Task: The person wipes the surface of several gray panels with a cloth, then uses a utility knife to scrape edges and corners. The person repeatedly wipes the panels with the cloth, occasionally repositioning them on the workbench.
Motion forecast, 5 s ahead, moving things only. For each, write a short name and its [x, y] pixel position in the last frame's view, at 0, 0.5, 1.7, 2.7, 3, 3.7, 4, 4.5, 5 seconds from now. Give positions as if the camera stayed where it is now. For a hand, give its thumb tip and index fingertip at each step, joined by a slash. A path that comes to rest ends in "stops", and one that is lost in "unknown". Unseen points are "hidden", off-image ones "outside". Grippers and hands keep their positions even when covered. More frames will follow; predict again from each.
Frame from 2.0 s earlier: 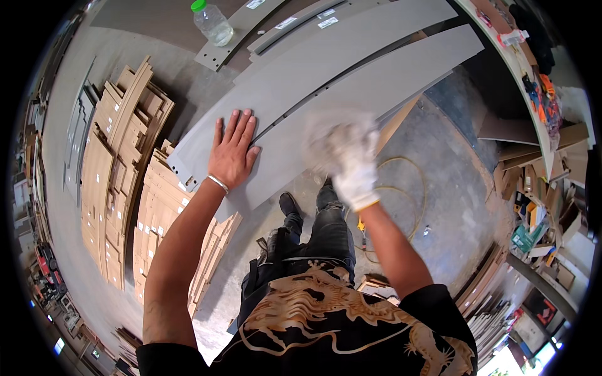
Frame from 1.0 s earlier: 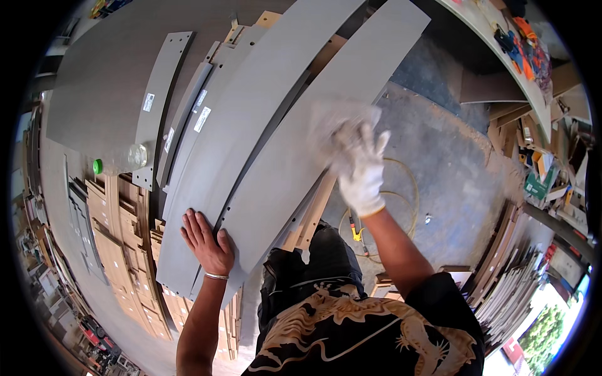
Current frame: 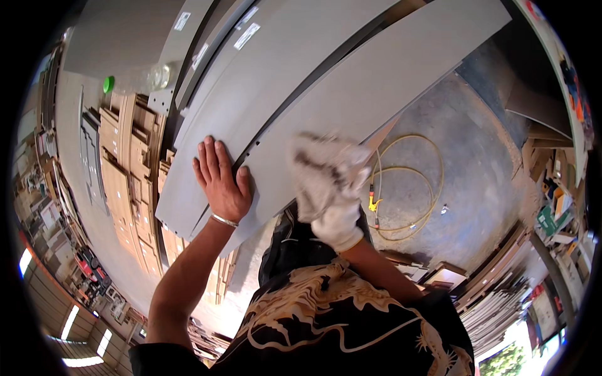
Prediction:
gray-white wiping cloth: [325, 169] [427, 67] [482, 31] [466, 37] [490, 14] [491, 2] outside [415, 68] [447, 32]
left hand: [241, 168]/[216, 142] [247, 160]/[224, 135] [240, 174]/[221, 148] [231, 176]/[208, 150] stops
right hand: [316, 191]/[320, 166] [404, 102]/[435, 83] [469, 54]/[481, 43] [452, 59]/[454, 39] [483, 32]/[484, 16] [485, 12]/[494, 6] [485, 8]/[499, 5] [418, 94]/[415, 62] [429, 57]/[430, 34]

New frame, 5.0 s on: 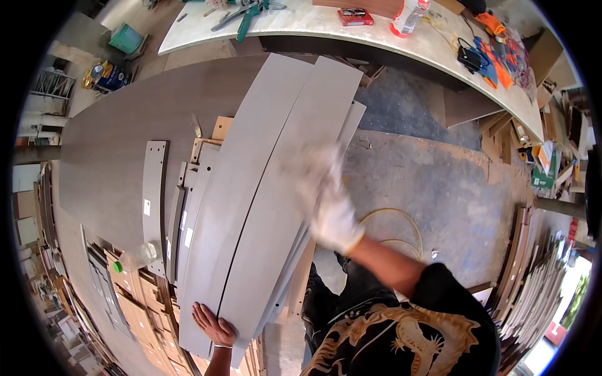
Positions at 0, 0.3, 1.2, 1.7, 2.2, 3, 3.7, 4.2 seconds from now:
gray-white wiping cloth: [310, 171] [266, 306] [272, 237] [299, 73] [234, 128] [230, 142] [244, 122] [215, 175]
left hand: [220, 317]/[201, 304] [221, 318]/[202, 304] [222, 318]/[204, 304] [224, 317]/[206, 302] [229, 316]/[213, 301] [225, 314]/[215, 298] [227, 313]/[208, 302] [225, 313]/[208, 302]
right hand: [303, 208]/[295, 188] [280, 322]/[260, 309] [289, 251]/[269, 237] [302, 94]/[315, 68] [236, 163]/[230, 143] [234, 168]/[231, 157] [248, 146]/[244, 121] [225, 198]/[218, 184]

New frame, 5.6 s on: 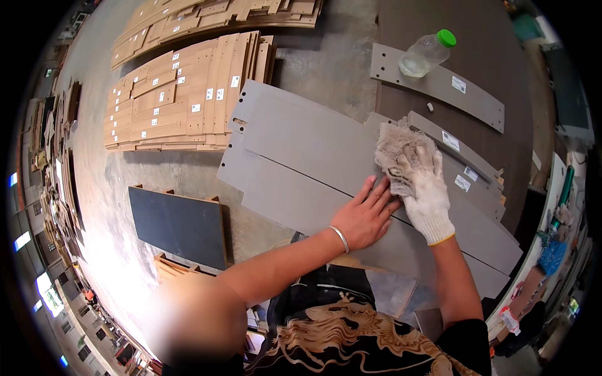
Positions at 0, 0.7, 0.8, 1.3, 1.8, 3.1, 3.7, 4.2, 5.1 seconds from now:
gray-white wiping cloth: [400, 155] [289, 102] [263, 95] [264, 99] [472, 198] [498, 212] [498, 212] [498, 212] hidden
long gray panel: [362, 230] [362, 230] [362, 230] [362, 230] [362, 230] [380, 194] [394, 190] [335, 239] [288, 287]
long gray panel: [372, 169] [372, 169] [372, 169] [372, 169] [372, 169] [372, 169] [372, 169] [419, 181] [354, 234]
left hand: [389, 222]/[392, 203] [394, 227]/[406, 196] [393, 225]/[405, 195] [394, 230]/[406, 199] [389, 221]/[402, 197] [402, 264]/[412, 248] [429, 254]/[429, 247] [355, 317]/[359, 311] [253, 353]/[248, 349]
right hand: [396, 183]/[396, 151] [299, 132]/[296, 100] [274, 122]/[273, 92] [272, 133]/[266, 102] [456, 220]/[475, 202] [432, 286]/[445, 267] [456, 278]/[458, 261] [440, 228]/[450, 182] [382, 263]/[383, 210]

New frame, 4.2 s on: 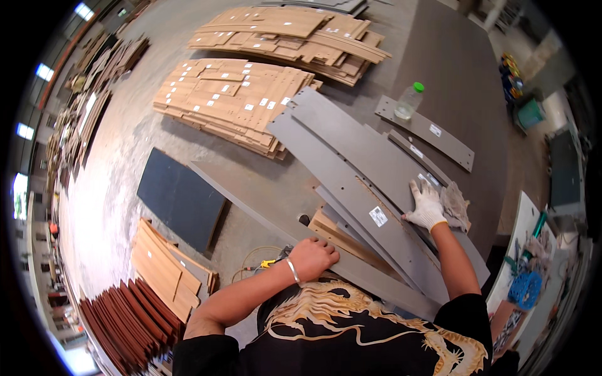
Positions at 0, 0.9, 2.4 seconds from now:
long gray panel: [315, 249] [197, 301] [148, 236]
long gray panel: [390, 171] [351, 175] [190, 189]
left hand: [324, 264]/[329, 256] [200, 316]/[197, 310] [176, 263]/[179, 270]
right hand: [406, 217]/[415, 181] [355, 210]/[362, 180] [182, 184]/[184, 182]

